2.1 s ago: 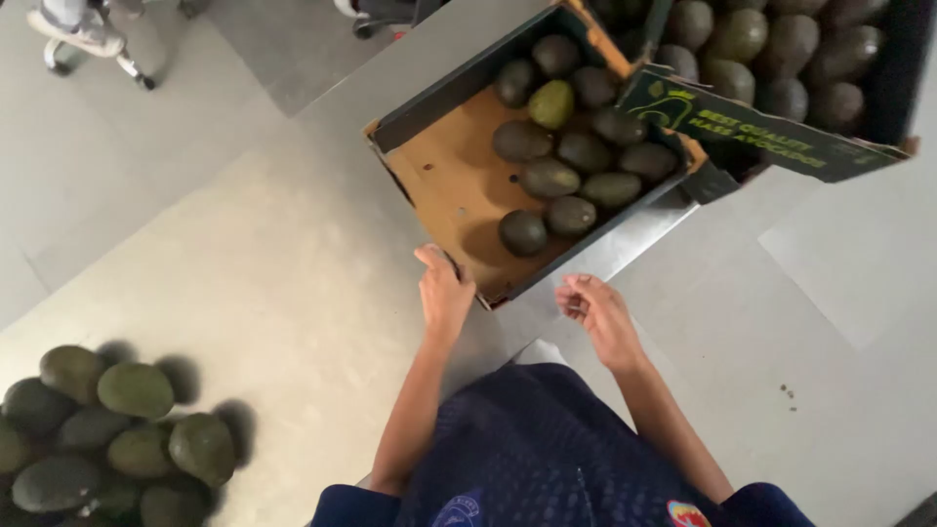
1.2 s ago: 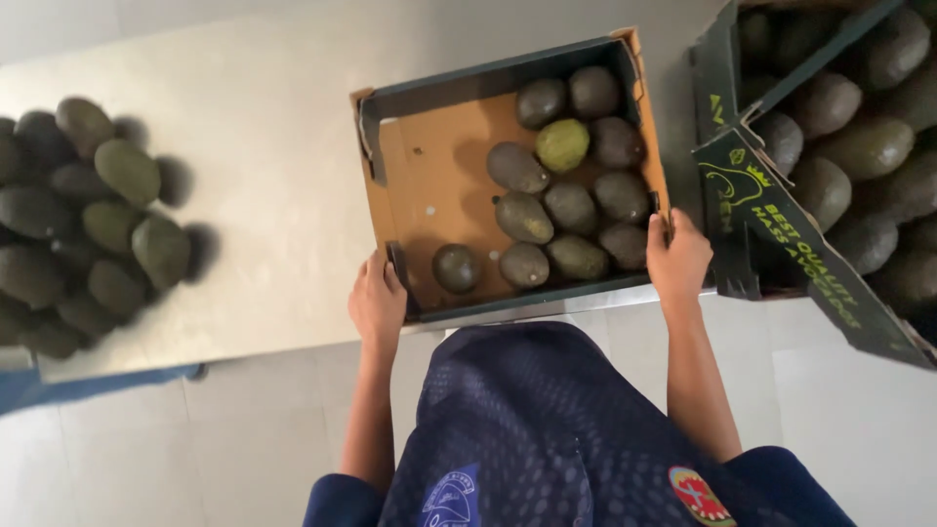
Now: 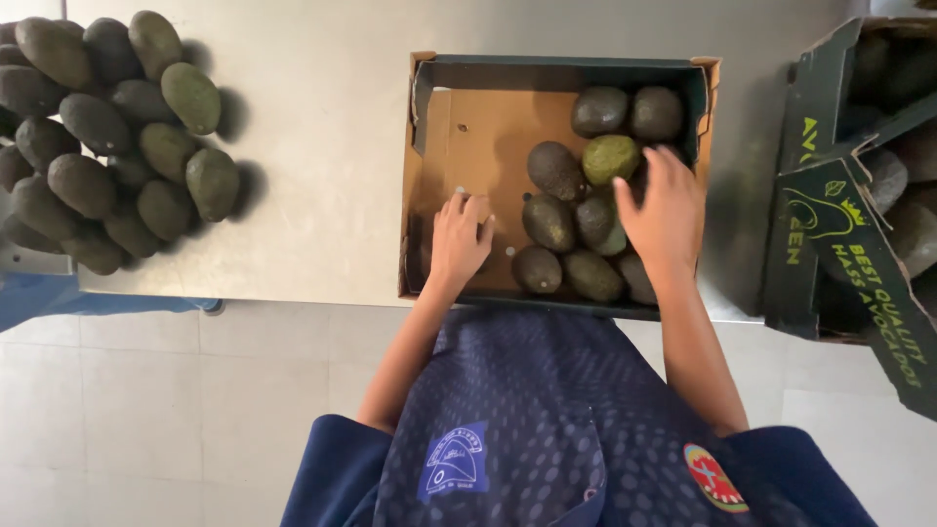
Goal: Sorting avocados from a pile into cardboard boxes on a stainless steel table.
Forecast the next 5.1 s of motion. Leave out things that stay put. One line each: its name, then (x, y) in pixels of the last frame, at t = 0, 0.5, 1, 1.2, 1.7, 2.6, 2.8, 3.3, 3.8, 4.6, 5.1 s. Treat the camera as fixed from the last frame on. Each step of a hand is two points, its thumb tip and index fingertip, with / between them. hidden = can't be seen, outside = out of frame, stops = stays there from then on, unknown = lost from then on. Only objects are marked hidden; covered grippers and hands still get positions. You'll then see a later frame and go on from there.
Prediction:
light green avocado: (611, 158) (599, 164) (600, 182) (572, 211) (529, 219) (541, 229) (540, 227) (515, 219) (462, 206) (334, 218) (307, 200)
left hand: (489, 220)/(482, 201) (487, 218)/(482, 213) (487, 215)/(483, 208) (501, 217)/(494, 204) (529, 231)/(521, 192) (540, 254)/(533, 194) (540, 250)/(532, 193) (508, 215)/(513, 190) (432, 193)/(470, 177) (293, 232)/(332, 186) (286, 216)/(287, 184)
right hand: (618, 180)/(651, 148) (585, 194)/(599, 136) (598, 187)/(622, 171) (602, 201)/(577, 194) (567, 225)/(523, 241) (562, 230)/(543, 235) (564, 228)/(542, 236) (560, 224)/(529, 246) (567, 282)/(579, 265) (583, 287)/(594, 280) (598, 289)/(600, 285)

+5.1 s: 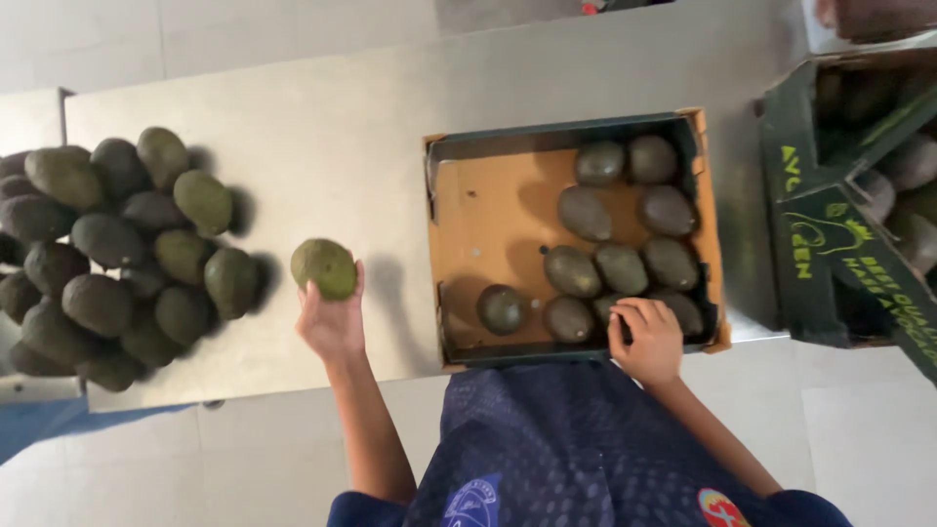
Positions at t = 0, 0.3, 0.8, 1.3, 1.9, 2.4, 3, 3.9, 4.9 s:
light green avocado: (324, 269) (277, 215) (219, 119) (220, 134) (214, 142) stops
round dark avocado: (501, 309) (501, 309) (501, 309) (501, 309) (501, 309) (501, 309) hidden hidden (488, 274)
left hand: (306, 287)/(302, 257) (305, 213)/(243, 202) (252, 138)/(205, 97) (253, 148)/(205, 115) (256, 165)/(203, 123) (373, 187)/(342, 155) (530, 288)/(509, 268) (519, 259)/(495, 237) (513, 267)/(493, 247)
right hand: (613, 314)/(614, 310) (617, 306)/(615, 301) (635, 303)/(629, 296) (642, 305)/(637, 298) (628, 302)/(623, 296) (607, 308)/(605, 302) (602, 294)/(602, 286) (500, 260)/(497, 241) (522, 297)/(522, 277)

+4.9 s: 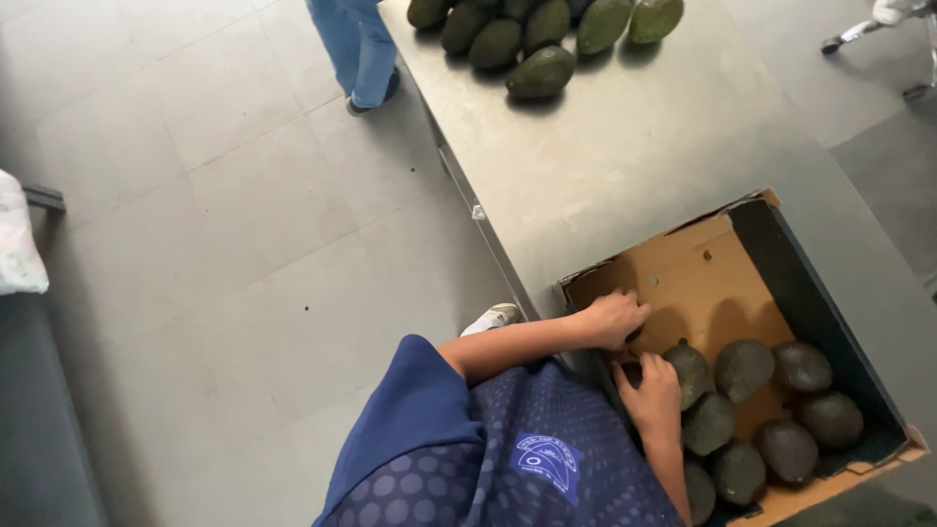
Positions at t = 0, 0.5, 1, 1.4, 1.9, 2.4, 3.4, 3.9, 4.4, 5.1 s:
round dark avocado: (631, 325) (636, 322) (684, 274) (658, 173) (660, 134) (646, 116) (623, 84) stops
dark green stemmed avocado: (688, 373) (688, 373) (688, 373) (688, 373) (688, 373) (688, 373) (688, 373) (678, 389) (716, 388) (672, 377)
left hand: (625, 342)/(638, 316) (636, 349)/(641, 310) (676, 260)/(700, 276) (618, 148)/(671, 164) (651, 160)/(669, 117) (625, 84)/(653, 70) (709, 305)/(729, 289) (685, 411)/(687, 357) (692, 410)/(731, 363) (688, 313)/(704, 363)
right hand: (616, 363)/(634, 356) (613, 372)/(629, 365) (618, 367)/(631, 361) (625, 368)/(637, 364) (629, 382)/(638, 379) (626, 383)/(633, 383) (651, 402)/(658, 401) (692, 463)/(702, 469) (697, 462)/(707, 466) (686, 405)/(681, 387)

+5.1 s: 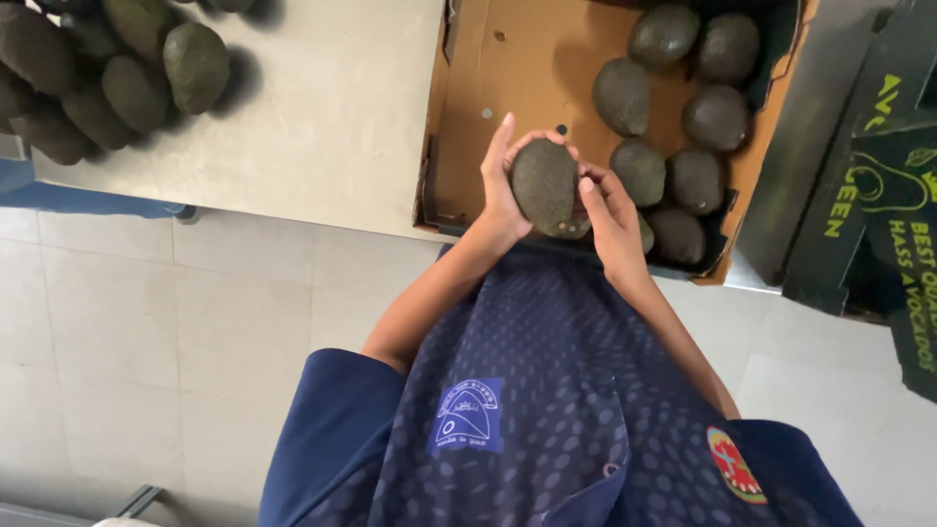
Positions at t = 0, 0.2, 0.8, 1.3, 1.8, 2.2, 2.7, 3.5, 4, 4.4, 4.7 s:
dark green stemmed avocado: (546, 186) (551, 197) (565, 203) (577, 206) (587, 206) (589, 196) (573, 155) (245, 90) (174, 24) outside outside
left hand: (503, 121)/(555, 144) (513, 129)/(567, 154) (541, 145)/(577, 168) (563, 148)/(595, 165) (574, 145)/(602, 157) (577, 144)/(589, 138) (585, 147)/(559, 136) (301, 104)/(234, 56) outside (165, 4)/outside (188, 23)/outside
right hand: (587, 184)/(575, 170) (583, 187)/(574, 167) (581, 187)/(567, 166) (602, 182)/(589, 161) (613, 170)/(597, 152) (616, 156)/(598, 152) (606, 149)/(613, 122) (582, 190)/(586, 181) (558, 197)/(569, 188) (570, 207)/(581, 196) (574, 214)/(583, 204)

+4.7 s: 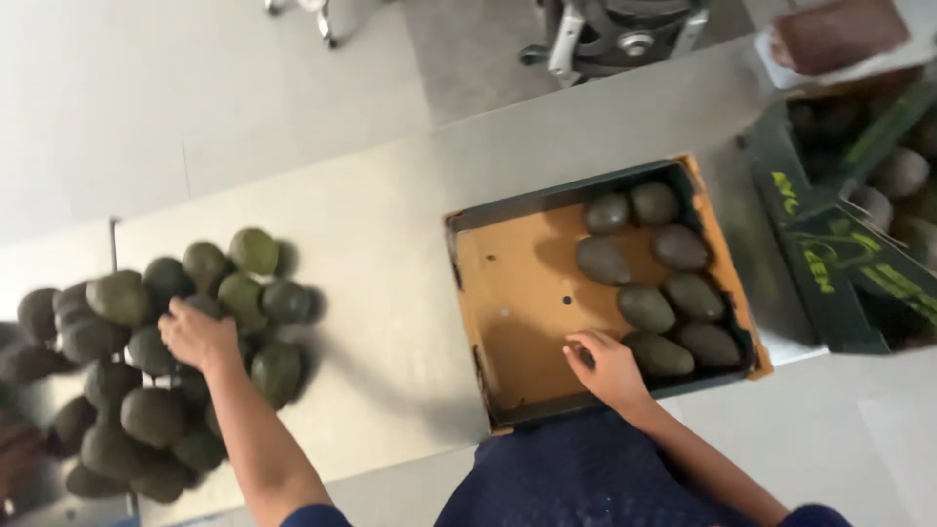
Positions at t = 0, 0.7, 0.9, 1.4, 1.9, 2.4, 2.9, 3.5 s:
dark green stemmed avocado: (201, 315) (226, 310) stops
dark brownish avocado: (602, 261) (602, 261) (602, 261) (581, 255) (546, 299) (581, 346) (421, 370) (264, 413)
left hand: (224, 323)/(176, 304) (551, 281)/(536, 272) (576, 254)/(560, 248) (601, 254)/(557, 233) (558, 291)/(529, 285) (591, 352)/(563, 310) (403, 375)/(393, 336) (291, 407)/(240, 407)
right hand: (566, 348)/(570, 337) (618, 337)/(620, 325) (672, 318)/(677, 311) (655, 325)/(658, 320) (654, 323)/(659, 318) (607, 320)/(580, 319) (592, 344)/(591, 331) (599, 333)/(606, 327)

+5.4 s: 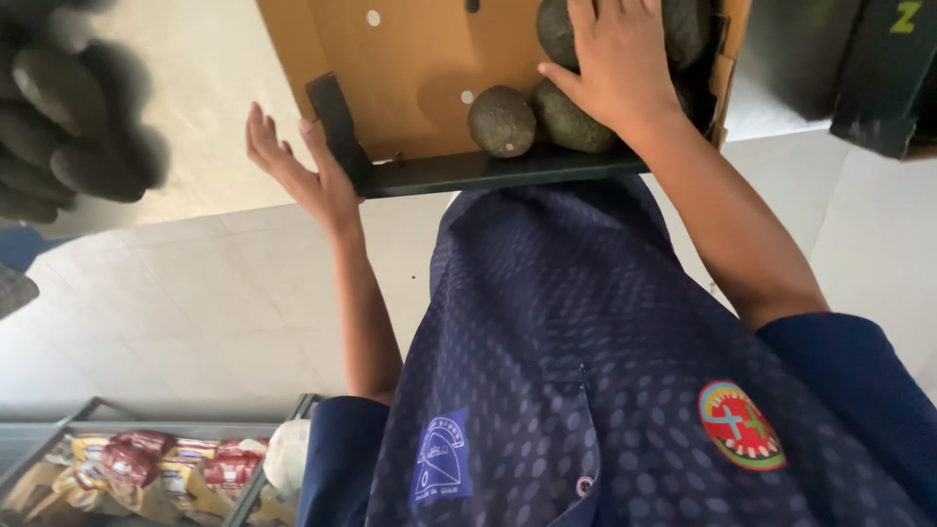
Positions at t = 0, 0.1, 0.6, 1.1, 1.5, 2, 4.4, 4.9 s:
dark green avocado: hidden (566, 33) (567, 26) (545, 78) (516, 76) (419, 76) outside outside
left hand: (300, 124)/(251, 105) (298, 123)/(254, 106) (310, 121)/(267, 103) (322, 113)/(270, 88) (430, 72)/(417, 28) (399, 41)/(450, 16) (31, 110)/outside (62, 105)/outside

